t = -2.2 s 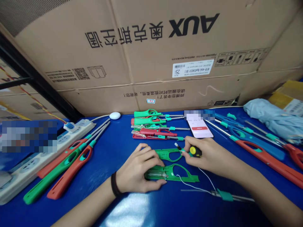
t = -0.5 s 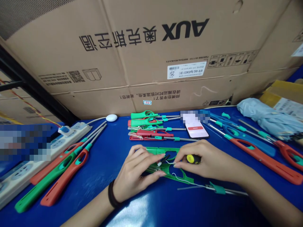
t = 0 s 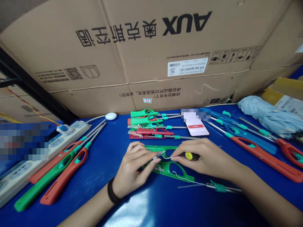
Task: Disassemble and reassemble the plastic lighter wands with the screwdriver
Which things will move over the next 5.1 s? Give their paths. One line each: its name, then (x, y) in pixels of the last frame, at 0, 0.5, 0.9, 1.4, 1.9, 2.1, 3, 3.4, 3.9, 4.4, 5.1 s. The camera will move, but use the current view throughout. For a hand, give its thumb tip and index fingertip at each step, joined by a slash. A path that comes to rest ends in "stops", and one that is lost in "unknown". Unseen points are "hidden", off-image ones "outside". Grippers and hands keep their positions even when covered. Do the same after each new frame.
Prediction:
black and yellow screwdriver: (192, 156) (194, 149) (194, 153) (185, 165) (185, 157) (186, 163) (186, 166) (186, 161) (190, 159) (196, 155) (189, 158)
green lighter shell with gas tank: (166, 169) (166, 169) (166, 169) (165, 169) (165, 167) (165, 168) (161, 165) (161, 164) (165, 162) stops
black piezo igniter with white wire: (158, 156) (156, 152) (148, 145) (151, 146) (158, 157) (159, 163) (161, 164) (162, 163) (167, 166) (164, 163) (160, 166)
left hand: (159, 161)/(163, 156) (155, 157)/(158, 155) (148, 150)/(150, 148) (147, 147)/(150, 150) (155, 158)/(159, 157) (158, 165)/(165, 160) (161, 165)/(166, 157) (162, 166)/(166, 155) (162, 168)/(166, 164) (161, 167)/(163, 164) (160, 165)/(160, 165)
right hand: (175, 160)/(173, 160) (178, 160)/(177, 153) (180, 165)/(185, 160) (174, 177)/(175, 176) (165, 164)/(164, 157) (166, 166)/(163, 163) (168, 165)/(166, 166) (168, 164)/(166, 165) (171, 162)/(176, 172) (176, 160)/(170, 157) (179, 167)/(180, 164)

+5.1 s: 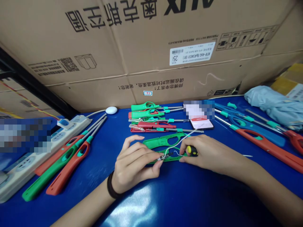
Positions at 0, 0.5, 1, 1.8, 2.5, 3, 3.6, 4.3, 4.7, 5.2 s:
black and yellow screwdriver: (191, 151) (191, 152) (189, 150) (193, 147) (193, 147) (186, 151) (184, 151) (184, 151) (184, 152) (190, 147)
black piezo igniter with white wire: (162, 158) (164, 156) (168, 159) (163, 155) (160, 153) (162, 155) (163, 155) (163, 155) (163, 155) (162, 152)
right hand: (182, 159)/(182, 157) (181, 159)/(182, 158) (178, 155)/(179, 157) (179, 150)/(178, 153) (176, 150)/(174, 154) (171, 150)/(173, 155) (169, 151)/(172, 157) (169, 151)/(173, 157) (169, 153)/(173, 159) (173, 145)/(179, 153)

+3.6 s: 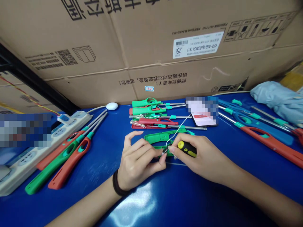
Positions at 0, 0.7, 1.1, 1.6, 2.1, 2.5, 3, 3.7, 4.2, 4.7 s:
black and yellow screwdriver: (187, 148) (187, 149) (186, 149) (193, 145) (192, 145) (191, 147) (194, 144) (194, 147) (194, 144) (193, 143)
black piezo igniter with white wire: (164, 152) (165, 152) (165, 152) (164, 149) (165, 150) (166, 149) (164, 146) (165, 148) (163, 144) (161, 143)
left hand: (165, 152)/(161, 157) (165, 153)/(162, 157) (165, 153)/(163, 157) (163, 150)/(162, 154) (164, 151)/(163, 153) (164, 151)/(163, 154) (161, 150)/(162, 150) (160, 149)/(162, 148) (159, 147)/(161, 146) (159, 146)/(159, 148)
right hand: (171, 148)/(174, 154) (171, 148)/(175, 154) (171, 150)/(175, 156) (176, 142)/(181, 150) (175, 143)/(179, 151) (173, 145)/(178, 153) (174, 144)/(173, 149) (175, 148)/(179, 155) (174, 145)/(176, 152) (176, 142)/(175, 146)

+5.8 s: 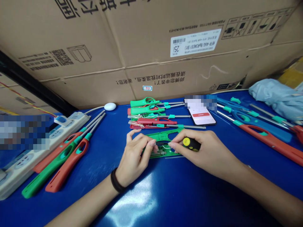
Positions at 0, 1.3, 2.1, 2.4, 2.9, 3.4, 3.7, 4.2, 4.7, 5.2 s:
black and yellow screwdriver: (191, 144) (189, 147) (185, 150) (184, 153) (187, 149) (200, 139) (189, 155) (192, 150) (191, 151) (193, 150)
black piezo igniter with white wire: (159, 144) (164, 145) (167, 143) (166, 143) (163, 141) (159, 143) (160, 144) (165, 146) (157, 137) (159, 138)
metal nozzle tube with teal collar: hidden (219, 159) (230, 162) (228, 160) (231, 160) (234, 159) (236, 159) (237, 154) stops
left hand: (153, 142)/(157, 151) (159, 150)/(163, 149) (162, 149)/(166, 158) (163, 150)/(165, 161) (159, 147)/(161, 154) (158, 146)/(158, 147) (156, 145)/(158, 147) (158, 147)/(162, 146) (156, 141)/(158, 140) (156, 140)/(158, 139)
right hand: (172, 144)/(172, 148) (173, 145)/(171, 147) (172, 150)/(172, 153) (171, 152)/(171, 156) (174, 147)/(173, 150) (182, 146)/(181, 145) (178, 158)/(178, 158) (177, 147)/(171, 141) (182, 150)/(180, 149) (183, 147)/(181, 150)

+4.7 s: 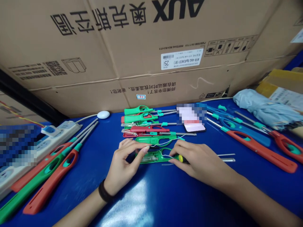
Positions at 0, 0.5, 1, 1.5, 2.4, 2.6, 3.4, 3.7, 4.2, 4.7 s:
black and yellow screwdriver: (183, 159) (185, 158) (182, 160) (181, 161) (188, 148) (198, 133) (191, 141) (196, 137) (190, 145) (203, 131)
green lighter shell with gas tank: (159, 156) (158, 157) (158, 156) (158, 156) (163, 164) (161, 166) (165, 166) (164, 166) (159, 166) (159, 166)
black piezo igniter with white wire: (150, 146) (151, 147) (157, 154) (156, 155) (156, 164) (156, 164) (163, 163) (166, 163) (158, 152) (155, 147)
small teal trigger piece: (182, 141) (182, 141) (182, 141) (182, 141) (182, 141) (182, 141) (191, 148) (194, 151) (186, 156) (196, 141)
left hand: (149, 150)/(151, 149) (148, 149)/(151, 148) (154, 153)/(157, 151) (155, 155)/(158, 147) (158, 169)/(161, 158) (159, 171)/(160, 160) (168, 165)/(162, 164) (166, 162)/(164, 164) (157, 155)/(155, 156) (154, 150)/(155, 148)
right hand: (174, 158)/(173, 158) (175, 156)/(173, 158) (172, 158)/(169, 160) (171, 158)/(169, 160) (177, 155)/(173, 151) (188, 135)/(184, 134) (187, 145)/(188, 145) (188, 139)/(185, 134) (180, 145)/(176, 144) (194, 133)/(188, 132)

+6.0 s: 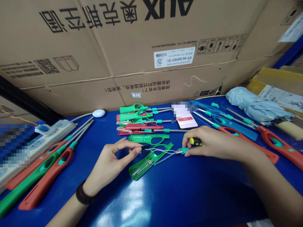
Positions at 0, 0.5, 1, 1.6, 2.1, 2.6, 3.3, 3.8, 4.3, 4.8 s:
black and yellow screwdriver: (195, 142) (193, 144) (192, 143) (192, 143) (192, 143) (171, 156) (177, 148) (180, 144) (175, 146) (176, 147)
black piezo igniter with white wire: (143, 148) (146, 147) (148, 152) (144, 154) (144, 155) (150, 159) (153, 152) (154, 153) stops
metal nozzle tube with teal collar: (186, 151) (182, 151) (181, 149) (180, 149) (181, 150) (208, 153) hidden hidden hidden hidden
left hand: (141, 150)/(142, 149) (144, 151)/(145, 149) (146, 154)/(147, 153) (149, 159)/(151, 148) (148, 158)/(152, 150) (151, 163)/(154, 154) (148, 157)/(152, 152) (150, 157)/(154, 153) stops
right hand: (185, 155)/(185, 150) (183, 155)/(183, 152) (181, 153)/(181, 150) (181, 153)/(180, 150) (182, 155)/(181, 149) (157, 162)/(154, 157) (161, 147)/(155, 146) (162, 143)/(157, 141) (167, 151)/(165, 152) (168, 152)/(167, 155)

